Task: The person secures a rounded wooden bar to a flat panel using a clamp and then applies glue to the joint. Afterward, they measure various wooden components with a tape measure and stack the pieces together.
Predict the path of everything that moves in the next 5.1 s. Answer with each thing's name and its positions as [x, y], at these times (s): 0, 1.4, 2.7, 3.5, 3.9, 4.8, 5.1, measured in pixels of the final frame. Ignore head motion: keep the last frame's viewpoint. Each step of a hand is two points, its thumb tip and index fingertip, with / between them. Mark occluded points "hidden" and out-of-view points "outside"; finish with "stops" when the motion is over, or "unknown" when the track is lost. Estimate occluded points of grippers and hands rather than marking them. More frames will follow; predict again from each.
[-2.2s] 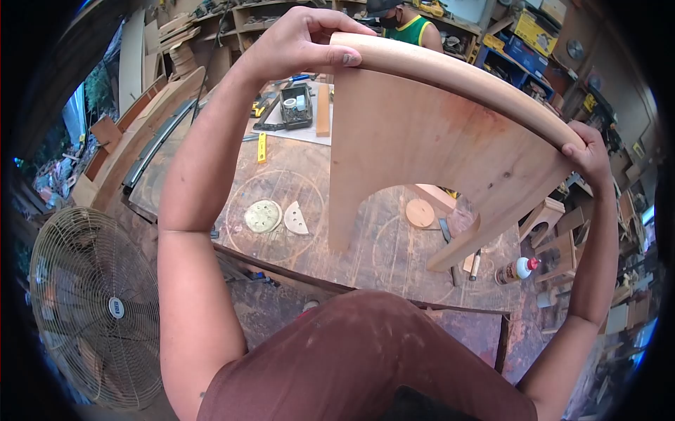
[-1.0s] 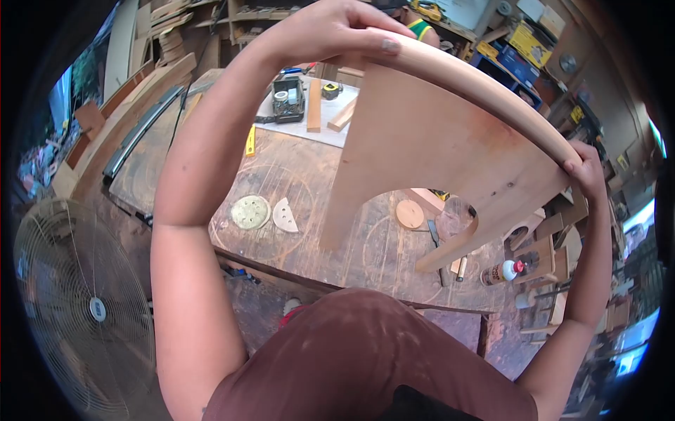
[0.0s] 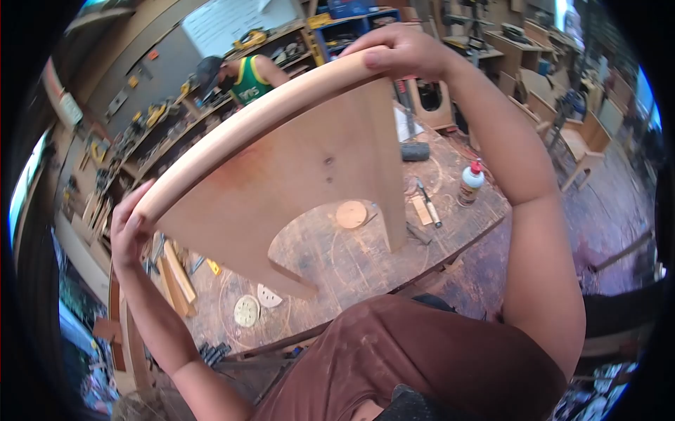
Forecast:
rounded wooden bar: [245, 122] [266, 112] [277, 104] [245, 126] stops
left hand: [138, 212]/[152, 181] [252, 177]/[239, 126] [222, 191]/[179, 112] [290, 343]/[276, 324] [324, 325]/[314, 303] [494, 255]/[491, 239] [515, 194]/[511, 186]
right hand: [362, 61]/[346, 56] [310, 120]/[303, 59] [398, 253]/[392, 263] [376, 284]/[380, 302] [422, 302]/[417, 310] [531, 216]/[524, 229] [526, 190]/[522, 198]

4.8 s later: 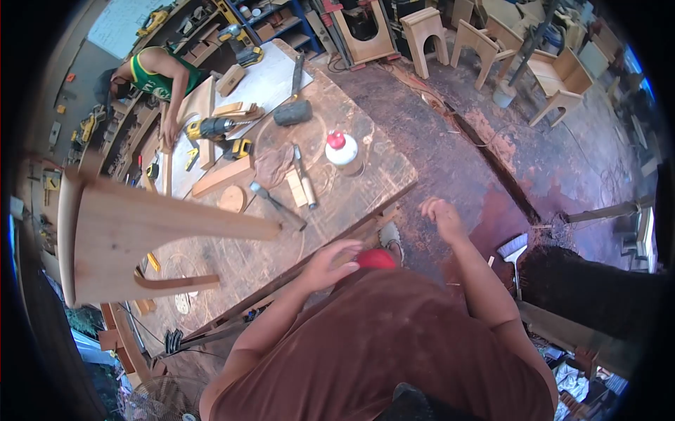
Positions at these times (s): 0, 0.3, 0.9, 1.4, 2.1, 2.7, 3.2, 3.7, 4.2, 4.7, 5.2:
rounded wooden bar: [70, 237] [70, 237] [70, 237] [70, 237] [70, 237] [70, 237] [70, 237] [70, 237] [70, 237] [75, 233] [78, 253]
metal F-clamp with yellow and black handle: hidden hidden hidden [393, 156] [437, 164] [232, 419] [176, 341] [167, 327] [227, 278] [293, 218] [285, 207]
left hand: [357, 263]/[359, 239] [414, 165]/[412, 150] [402, 143]/[396, 132] [404, 147]/[395, 131] [452, 201]/[418, 177] [246, 393]/[235, 379] [177, 335]/[178, 321] [179, 338]/[185, 311] [138, 350]/[119, 311] [73, 228]/[57, 195] [97, 232]/[81, 206]
right hand: [435, 199]/[428, 213] [447, 149]/[442, 158] [384, 161]/[380, 160] [392, 153]/[388, 154] [429, 175]/[418, 170] [258, 416]/[226, 414] [213, 304]/[206, 295] [192, 316]/[186, 306] [244, 285]/[231, 277] [317, 207]/[310, 204] [307, 196]/[305, 194]

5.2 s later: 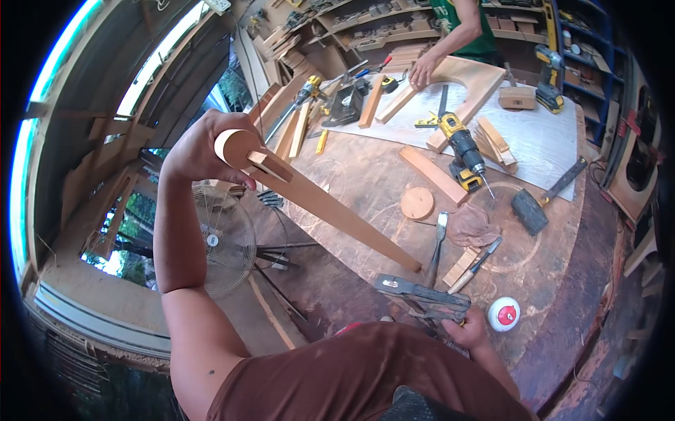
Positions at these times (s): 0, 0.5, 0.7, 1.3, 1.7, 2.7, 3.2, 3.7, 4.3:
rounded wooden bar: [232, 145] [222, 163] [219, 165] [224, 158] [229, 156] [230, 159] [253, 140] [238, 138] [245, 126]
metal F-clamp with yellow and black handle: [424, 302] [412, 301] [412, 300] [418, 295] [434, 255] [450, 256] [443, 248] [314, 66] [251, 46]
left hand: [253, 191]/[253, 143] [251, 190]/[255, 150] [247, 189]/[255, 154] [243, 189]/[259, 152] [243, 192]/[252, 156] [242, 192]/[250, 158] [243, 201]/[256, 141] [194, 102]/[231, 89] [212, 94]/[233, 87]
right hand: [441, 319]/[444, 315] [436, 314]/[436, 305] [434, 313]/[434, 303] [435, 310]/[431, 302] [446, 293]/[445, 287] [452, 273]/[454, 276] [439, 273]/[444, 273] [360, 160]/[374, 141] [286, 87]/[288, 83]

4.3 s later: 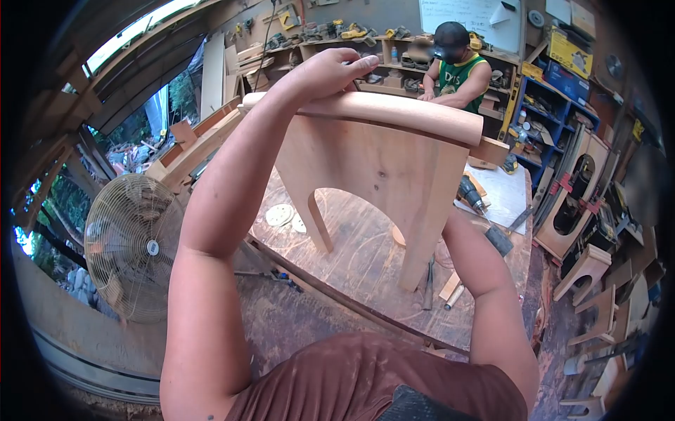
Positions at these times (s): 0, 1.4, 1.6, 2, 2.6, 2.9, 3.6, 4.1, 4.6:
rounded wooden bar: [369, 107] [393, 112] [386, 112] [388, 110] [385, 115] [382, 112] [371, 116] [359, 129] [364, 123]
metal F-clamp with yellow and black handle: [422, 51] [375, 215] [379, 219] [377, 212] [370, 208] [367, 209] [372, 163] [378, 103] [385, 101]
left hand: [379, 60]/[364, 66] [372, 91]/[355, 89] [369, 90]/[355, 87] [369, 90]/[357, 85] [367, 92]/[357, 88] [368, 90]/[357, 88] [372, 94]/[368, 92] [361, 110]/[371, 88] [369, 104]/[382, 86]
right hand: [432, 98]/[430, 96] [376, 196]/[379, 200] [376, 199]/[378, 204] [375, 202]/[378, 208] [370, 192]/[373, 199] [368, 221]/[369, 229] [354, 84]/[368, 93] [364, 87]/[375, 97] [387, 90]/[396, 101]

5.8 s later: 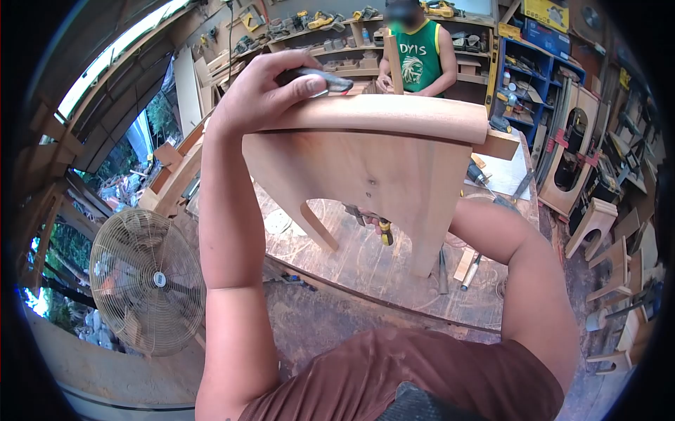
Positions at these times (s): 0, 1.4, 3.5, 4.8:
rounded wooden bar: [353, 112] [358, 106] [347, 118] [316, 103]
metal F-clamp with yellow and black handle: [356, 213] [347, 208] [301, 212] [323, 203]
left hand: [329, 91]/[316, 76] [327, 101]/[313, 91] [292, 94]/[295, 86] [297, 94]/[300, 83]
right hand: [372, 69]/[380, 80] [361, 142]/[361, 151] [374, 256]/[384, 235] [358, 222]/[373, 215]

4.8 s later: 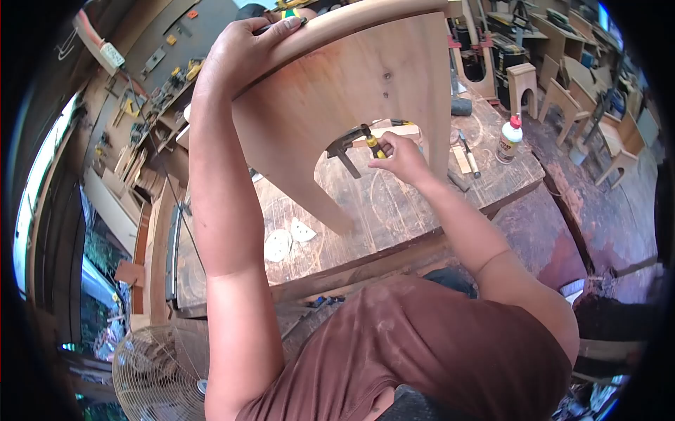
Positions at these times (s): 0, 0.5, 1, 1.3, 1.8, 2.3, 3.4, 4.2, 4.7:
rounded wooden bar: [311, 35] [311, 33] [304, 38] [302, 43] [303, 41] [302, 41] [296, 41] stops
right hand: [372, 160]/[379, 147] [372, 161]/[381, 148] [372, 165]/[373, 145] [372, 166]/[380, 148] [373, 164]/[378, 151] [370, 159]/[376, 149] [365, 163]/[368, 153] [368, 166]/[369, 152] [351, 196]/[361, 171]

